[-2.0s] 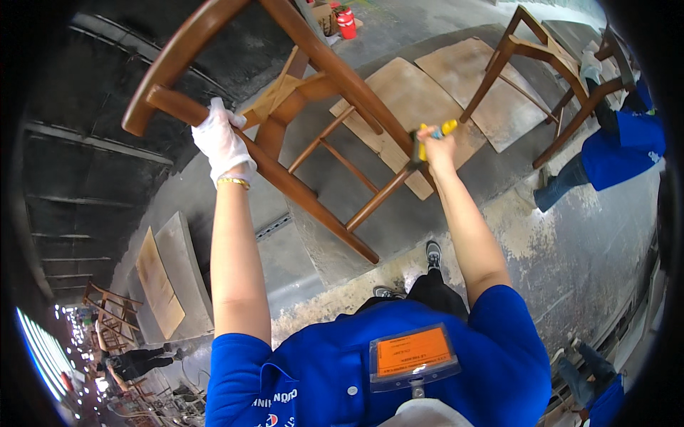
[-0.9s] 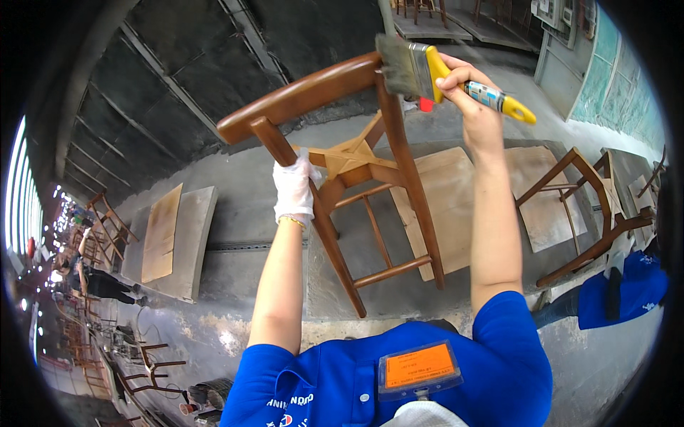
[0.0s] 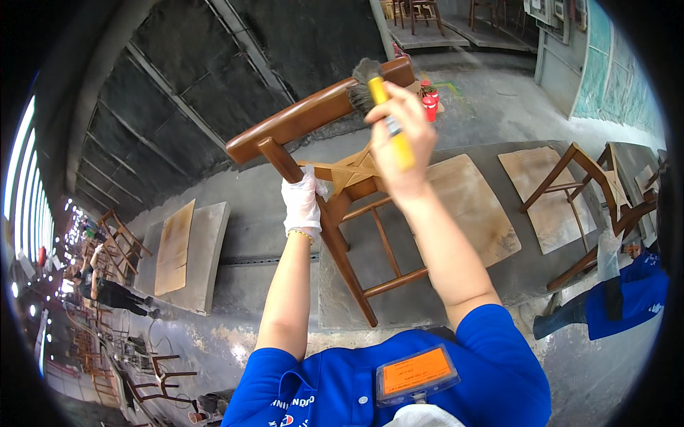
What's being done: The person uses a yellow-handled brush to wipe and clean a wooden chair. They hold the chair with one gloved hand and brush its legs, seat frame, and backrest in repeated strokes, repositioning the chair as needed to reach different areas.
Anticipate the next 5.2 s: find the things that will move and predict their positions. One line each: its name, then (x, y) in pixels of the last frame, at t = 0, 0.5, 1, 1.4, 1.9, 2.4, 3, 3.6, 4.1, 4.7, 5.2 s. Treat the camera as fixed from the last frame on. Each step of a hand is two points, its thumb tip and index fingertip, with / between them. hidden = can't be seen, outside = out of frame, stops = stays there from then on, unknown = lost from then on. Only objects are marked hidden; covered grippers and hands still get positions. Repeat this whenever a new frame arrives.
wooden chair frame: (348, 176) (360, 178) (363, 182) (365, 176) (366, 156) (361, 154) (358, 165) (379, 206) (369, 193) (378, 180) (405, 176)
yellow-handled brush: (383, 101) (266, 183) (457, 139) (457, 268) (464, 288) (433, 253) (403, 277) (425, 276) (408, 215) (422, 236) outside
left hand: (312, 167)/(308, 173) (317, 163)/(315, 163) (321, 163)/(319, 168) (314, 154)/(315, 169) (308, 127)/(308, 142) (310, 121)/(309, 134) (319, 132)/(320, 148) (344, 166)/(342, 163) (343, 143)/(344, 161) (338, 124)/(345, 129) (346, 136)/(351, 155)
right hand: (370, 122)/(366, 119) (275, 193)/(269, 189) (456, 139)/(465, 140) (458, 260)/(463, 262) (466, 282)/(467, 283) (426, 264)/(425, 266) (407, 285)/(403, 285) (415, 284)/(419, 288) (399, 221)/(396, 224) (423, 248)/(423, 250) (472, 426)/outside

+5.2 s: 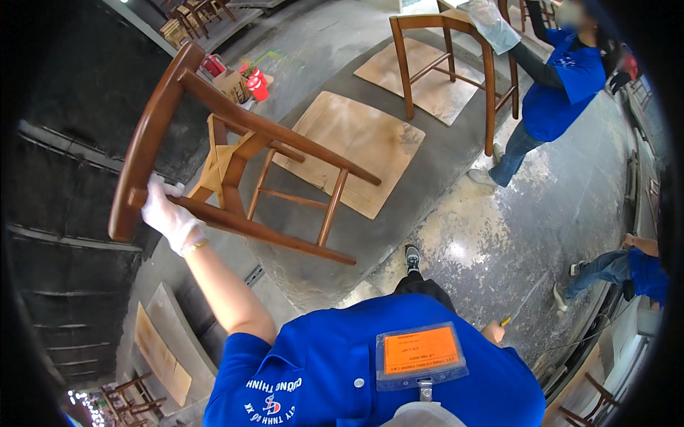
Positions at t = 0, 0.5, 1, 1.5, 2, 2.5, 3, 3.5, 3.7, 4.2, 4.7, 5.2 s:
wooden chair frame: (227, 165) (320, 108) (293, 135) (311, 141) (307, 134) (299, 109) (278, 92) (291, 98) (299, 99) stops
yellow-handled brush: (503, 322) (492, 206) (480, 236) (479, 227) (399, 66) (427, 175) (400, 123) (443, 175) (406, 121) (314, 143) (310, 134) (369, 260)
left hand: (158, 174)/(172, 186) (338, 85)/(342, 97) (262, 199)/(247, 210) (290, 222)/(283, 225) (292, 220)/(286, 224) (245, 166)/(237, 169) (223, 115)/(217, 122) (240, 141)/(234, 143) (250, 149)/(245, 152) (243, 136)/(256, 140) (225, 128)/(256, 129) (268, 122)/(263, 116)
right hand: (494, 315)/(492, 322) (492, 207)/(492, 206) (475, 237)/(478, 238) (481, 221)/(483, 217) (412, 66)/(419, 63) (430, 175)/(436, 174) (391, 126)/(394, 125) (435, 161)/(440, 160) (398, 130)/(402, 132) (317, 150)/(324, 151) (313, 153)/(324, 153) (375, 264)/(367, 266)

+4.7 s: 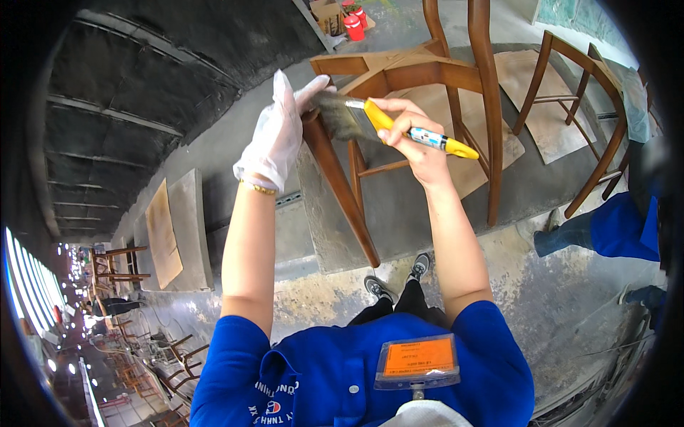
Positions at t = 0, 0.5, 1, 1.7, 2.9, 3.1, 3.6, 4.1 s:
wooden chair frame: (395, 73) (392, 65) (398, 79) (405, 72) (428, 82) (435, 78) (457, 110) (411, 104)
yellow-handled brush: (383, 121) (383, 263) (374, 247) (343, 168) (470, 159) (413, 176) (462, 255) (471, 341)
left hand: (282, 73)/(325, 82) (343, 81)/(340, 69) (343, 74)/(338, 61) (333, 68)/(339, 82) (377, 115)/(366, 107) (389, 124)/(377, 109) (435, 154)/(438, 154) (424, 142)/(421, 140)
right hand: (376, 143)/(388, 150) (386, 269)/(377, 267) (371, 258)/(375, 259) (354, 178)/(359, 180) (463, 168)/(464, 166) (412, 186)/(413, 185) (458, 257)/(461, 255) (472, 333)/(473, 335)

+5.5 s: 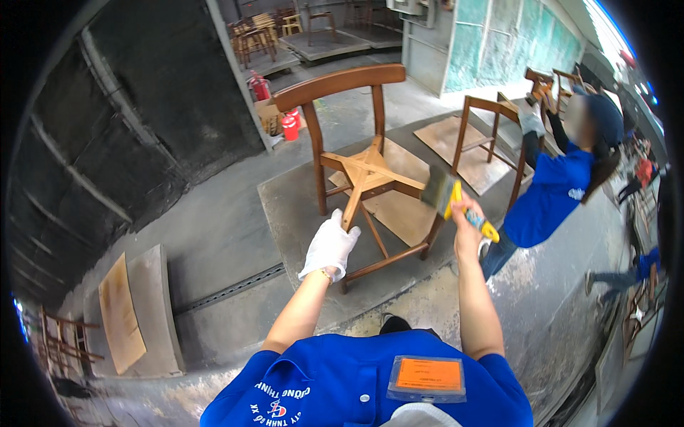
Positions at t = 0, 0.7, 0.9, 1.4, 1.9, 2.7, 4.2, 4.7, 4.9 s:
wooden chair frame: (367, 171) (372, 164) (366, 168) (367, 168) (368, 169) (372, 159) (356, 137) (340, 127) (338, 127)
yellow-handled brush: (455, 203) (283, 113) (374, 84) (386, 127) (327, 149) (291, 98) (444, 258) (446, 219) (365, 232)
left hand: (357, 231)/(336, 216) (356, 227)/(332, 217) (356, 227)/(333, 218) (357, 227)/(337, 222) (357, 227)/(342, 222) (352, 218)/(339, 214) (297, 149)/(292, 148) (293, 124)/(289, 125) (294, 123)/(290, 126)
right hand: (452, 206)/(455, 209) (291, 126)/(290, 124) (367, 95)/(366, 94) (391, 139)/(390, 137) (330, 154)/(330, 153) (300, 109)/(299, 109) (447, 250)/(451, 251) (438, 227)/(437, 230) (366, 245)/(366, 247)

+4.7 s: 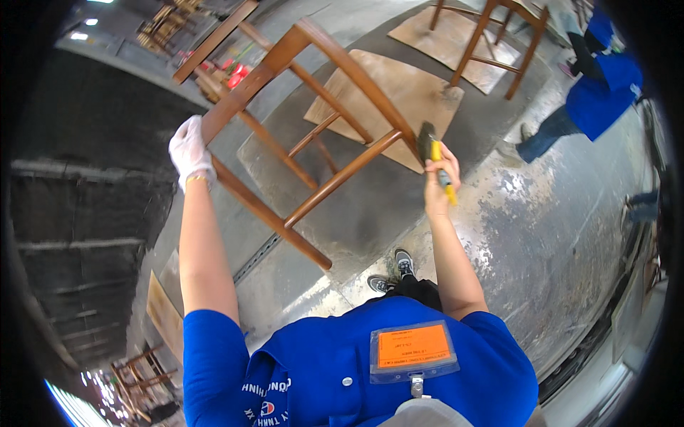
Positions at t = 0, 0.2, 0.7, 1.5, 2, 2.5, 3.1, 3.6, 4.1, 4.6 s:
wooden chair frame: (256, 85) (252, 88) (257, 99) (275, 93) (286, 101) (290, 91) (299, 69) (309, 59) (311, 64) (322, 75)
yellow-handled brush: (436, 156) (331, 205) (354, 146) (371, 280) (347, 275) (381, 245) (382, 175) (467, 151) (435, 75) (499, 184)
left hand: (197, 118)/(197, 119) (195, 119)/(197, 120) (173, 135)/(207, 131) (227, 121)/(228, 111) (228, 109)/(229, 103) (235, 103)/(236, 97) (245, 101)/(245, 93) (247, 100)/(250, 94) (254, 109)/(250, 100) (300, 155)/(295, 149)
right hand: (427, 168)/(427, 174) (337, 219)/(336, 223) (348, 159)/(353, 163) (373, 288)/(369, 285) (351, 283)/(347, 283) (373, 243)/(377, 241) (391, 182)/(391, 184) (470, 144)/(473, 144) (432, 70)/(437, 73) (501, 171)/(501, 171)

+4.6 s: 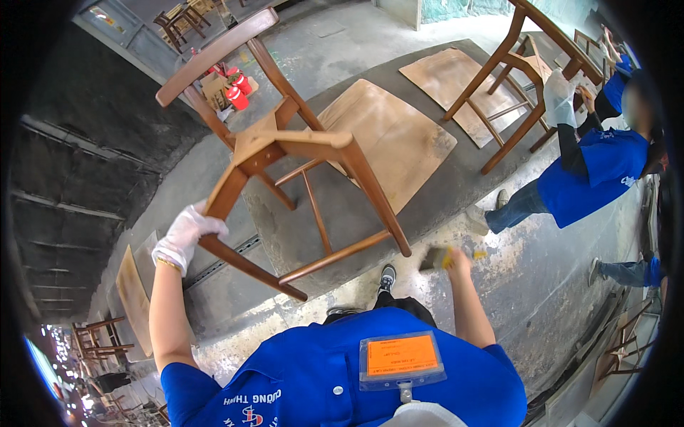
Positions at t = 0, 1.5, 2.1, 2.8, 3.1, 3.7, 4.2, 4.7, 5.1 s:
wooden chair frame: (262, 144) (320, 141) (338, 176) (326, 120) (322, 110) (327, 111) (314, 123) (324, 117) (331, 125)
yellow-handled brush: (447, 258) (449, 318) (446, 298) (454, 187) (463, 249) (466, 224) (461, 170) (310, 168) (250, 169)
left hand: (225, 222)/(226, 212) (286, 188)/(281, 192) (246, 195)/(258, 217) (223, 104)/(232, 119) (226, 95)/(232, 109) (228, 93)/(232, 109) (234, 96)/(244, 112) (243, 101)/(251, 112) (208, 93)/(222, 87)
right hand: (452, 246)/(452, 245) (452, 309)/(450, 314) (448, 293)/(452, 291) (457, 192)/(465, 194) (469, 238)/(474, 240) (470, 220)/(475, 223) (446, 168)/(446, 175) (308, 177)/(319, 178) (259, 184)/(264, 183)

